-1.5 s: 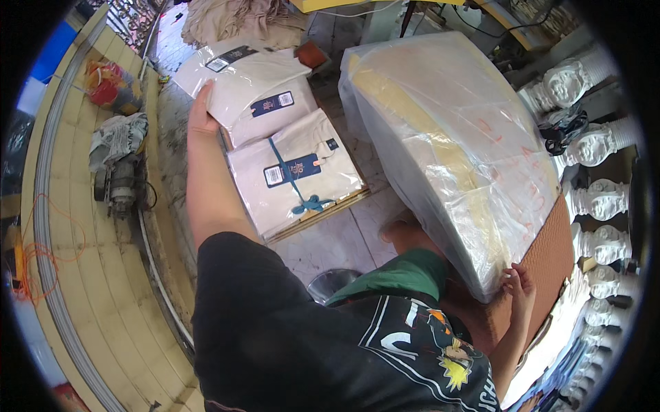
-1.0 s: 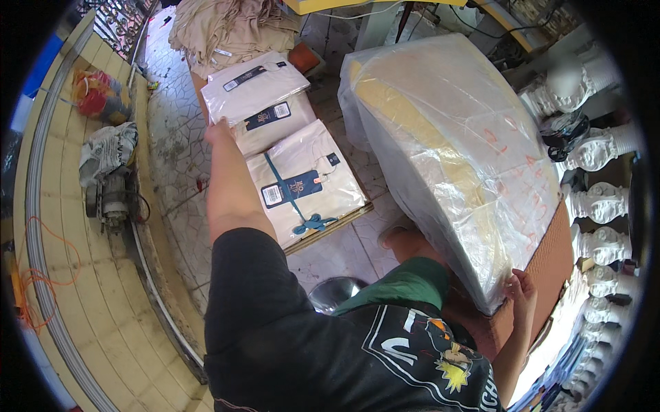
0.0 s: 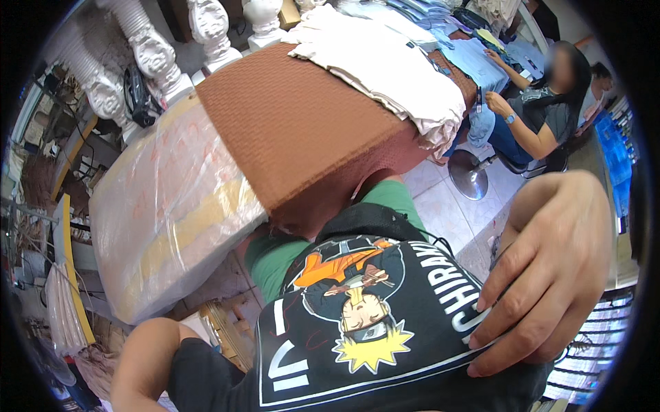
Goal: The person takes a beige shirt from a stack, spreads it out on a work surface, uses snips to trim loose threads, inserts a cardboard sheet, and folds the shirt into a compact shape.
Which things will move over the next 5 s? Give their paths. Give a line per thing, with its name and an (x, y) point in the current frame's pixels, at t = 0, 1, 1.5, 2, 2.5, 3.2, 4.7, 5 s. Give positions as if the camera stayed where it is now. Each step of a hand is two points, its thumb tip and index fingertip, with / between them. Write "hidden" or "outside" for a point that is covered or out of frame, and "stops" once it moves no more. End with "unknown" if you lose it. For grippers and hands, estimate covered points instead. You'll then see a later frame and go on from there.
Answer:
beige shirt with navy tag: (376, 67) (387, 73) (373, 95) (369, 93) (368, 96) (369, 103) (342, 77) (437, 14)
left hand: outside (342, 59)/(345, 55) (332, 111)/(334, 101) (324, 103)/(325, 97) (330, 107)/(334, 101) (347, 45)/(348, 41) outside outside
right hand: (545, 345)/(535, 335) (433, 80)/(434, 79) (423, 62)/(423, 55) (420, 64)/(412, 60) (424, 81)/(422, 72) (424, 69)/(427, 68) (491, 17)/(494, 16) (507, 17)/(509, 14)

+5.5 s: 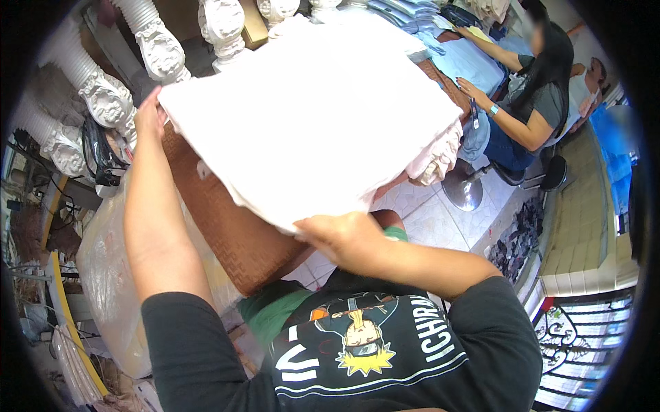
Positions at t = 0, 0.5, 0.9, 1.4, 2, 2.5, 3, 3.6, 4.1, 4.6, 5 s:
beige shirt with navy tag: (309, 118) (279, 173) (275, 173) (264, 168) (276, 171) (299, 177) (285, 181) (281, 187) (283, 184) (286, 181) (292, 153)
left hand: (161, 91)/(163, 85) (131, 167)/(125, 160) (198, 273)/(188, 279) (156, 289)/(165, 292) (145, 217)/(144, 217) (204, 101)/(197, 102) (134, 95)/(139, 95) (159, 194)/(152, 196) (154, 208)/(154, 214) (148, 211)/(153, 215) (155, 207)/(162, 201)
right hand: (308, 236)/(305, 223) (238, 316)/(220, 298) (413, 135)/(428, 118) (439, 106)/(433, 107) (387, 96)/(392, 96) (313, 57)/(309, 48) (313, 37)/(319, 34) (290, 123)/(281, 109) (289, 152)/(286, 131) (212, 202)/(208, 185) (166, 210)/(176, 204)

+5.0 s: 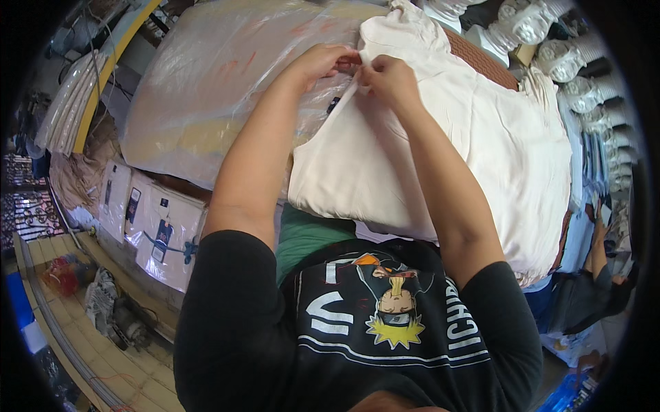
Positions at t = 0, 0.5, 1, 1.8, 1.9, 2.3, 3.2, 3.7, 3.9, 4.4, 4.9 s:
beige shirt with navy tag: (454, 144) (443, 154) (440, 153) (431, 144) (426, 146) (426, 146) (426, 146) (426, 146) (426, 146) (426, 146) (438, 144)
left hand: (353, 53)/(357, 56) (367, 65)/(364, 61) (370, 80)/(368, 82) (309, 131)/(298, 131) (306, 116)/(294, 107) (372, 106)/(365, 81) (285, 105)/(276, 102) (260, 99)/(251, 96) (257, 98)/(252, 94) (278, 122)/(272, 125) (321, 113)/(316, 103)
right hand: (361, 68)/(369, 74) (384, 63)/(388, 69) (385, 57)/(388, 67) (416, 157)/(415, 140) (431, 160)/(431, 143) (471, 172)/(483, 153) (547, 214)/(555, 210) (549, 231)/(550, 230) (546, 234)/(546, 233) (567, 170)/(569, 160) (354, 105)/(360, 110)

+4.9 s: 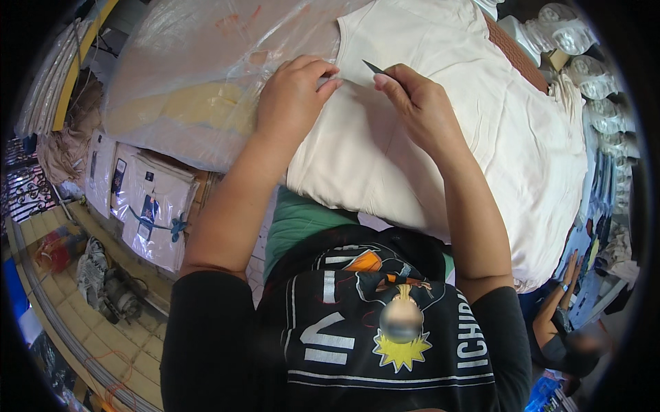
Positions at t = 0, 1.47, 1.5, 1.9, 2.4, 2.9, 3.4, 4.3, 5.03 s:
beige shirt with navy tag: (454, 129) (446, 134) (447, 134) (450, 133) (447, 131) (444, 123) (450, 127) (452, 128) (431, 137)
thread snips: (379, 71) (350, 84) (351, 85) (349, 91) (344, 95) (354, 79) (351, 82) (344, 91) (424, 137)
left hand: (335, 82)/(331, 70) (317, 94)/(318, 85) (318, 93)/(319, 83) (314, 85)/(314, 80) (312, 83)/(310, 78) (312, 85)/(315, 94) (325, 86)/(323, 80) (315, 81)/(316, 72) (301, 128)/(301, 116)
right hand: (380, 79)/(384, 85) (353, 89)/(363, 91) (353, 90)/(363, 92) (349, 96)/(358, 95) (344, 100)/(357, 100) (353, 85)/(364, 87) (353, 87)/(362, 89) (344, 94)/(356, 96) (422, 151)/(429, 145)

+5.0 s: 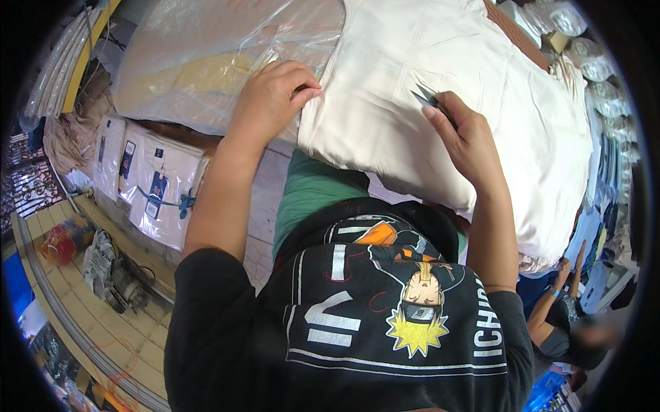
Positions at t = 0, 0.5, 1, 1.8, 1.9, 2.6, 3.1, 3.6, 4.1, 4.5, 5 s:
beige shirt with navy tag: (438, 118) (438, 100) stops
thread snips: (430, 100) (518, 169) (545, 215) (559, 207) hidden hidden hidden hidden hidden hidden hidden
white cardboard sheet: hidden hidden hidden (593, 158) (593, 158) (622, 176) (459, 140) (472, 142) (469, 126) stops
clear plastic bag: hidden hidden hidden (595, 136) (595, 136) (623, 155) (394, 149) (388, 135) (387, 96) (385, 96) (383, 92)
left hand: (312, 92)/(312, 82) (303, 78)/(294, 68) (239, 62)/(248, 54) (253, 56)/(239, 48) (249, 60)/(235, 51) (326, 7)/outside (408, 54)/(425, 95) (396, 92)/(389, 90) (388, 159)/(392, 143) (373, 140)/(368, 130) (383, 147)/(370, 140)
right hand: (429, 110)/(436, 108) (520, 185)/(520, 180) (545, 225)/(546, 214) (576, 201)/(577, 203) (584, 185)/(587, 189) (614, 208)/(620, 202) (517, 197)/(517, 182) (452, 181)/(459, 155) (431, 170)/(448, 139) (434, 168)/(448, 138) (413, 150)/(430, 113)

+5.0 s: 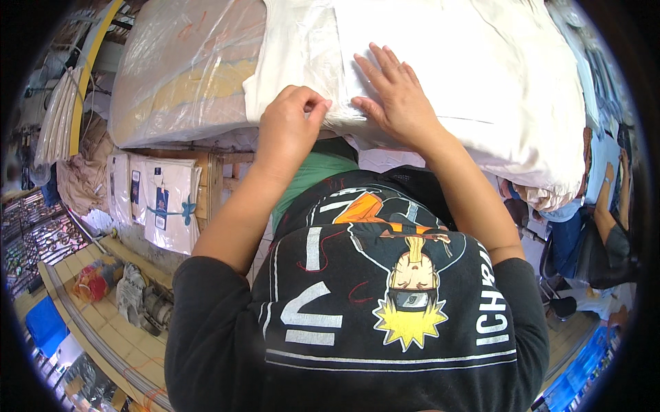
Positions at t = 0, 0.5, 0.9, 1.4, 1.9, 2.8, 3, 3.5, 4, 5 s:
white cardboard sheet: (410, 60) (408, 60) (409, 58) (408, 57) (404, 58) (403, 57) (400, 58) (400, 60) (372, 49) (531, 122)
clear plastic bag: (322, 60) (315, 65) (319, 87) (315, 62) (304, 66) (304, 70) (298, 69) (300, 65) (267, 77) (435, 32)
left hand: (327, 104)/(315, 103) (293, 97)/(285, 101) (323, 63)/(301, 55) (309, 75)/(307, 70) (263, 71)/(266, 66) (258, 41)/(268, 37) (256, 19)/(265, 8) (249, 24)/(259, 35) (223, 32)/(275, 38) (605, 138)/(600, 107)
right hand: (359, 98)/(363, 59) (354, 103)/(357, 63) (354, 104)/(355, 64) (354, 106)/(355, 66) (358, 108)/(356, 68) (351, 87)/(352, 51) (351, 88)/(352, 51) (350, 88)/(354, 51) (286, 88)/(270, 84) (527, 35)/(513, 36)

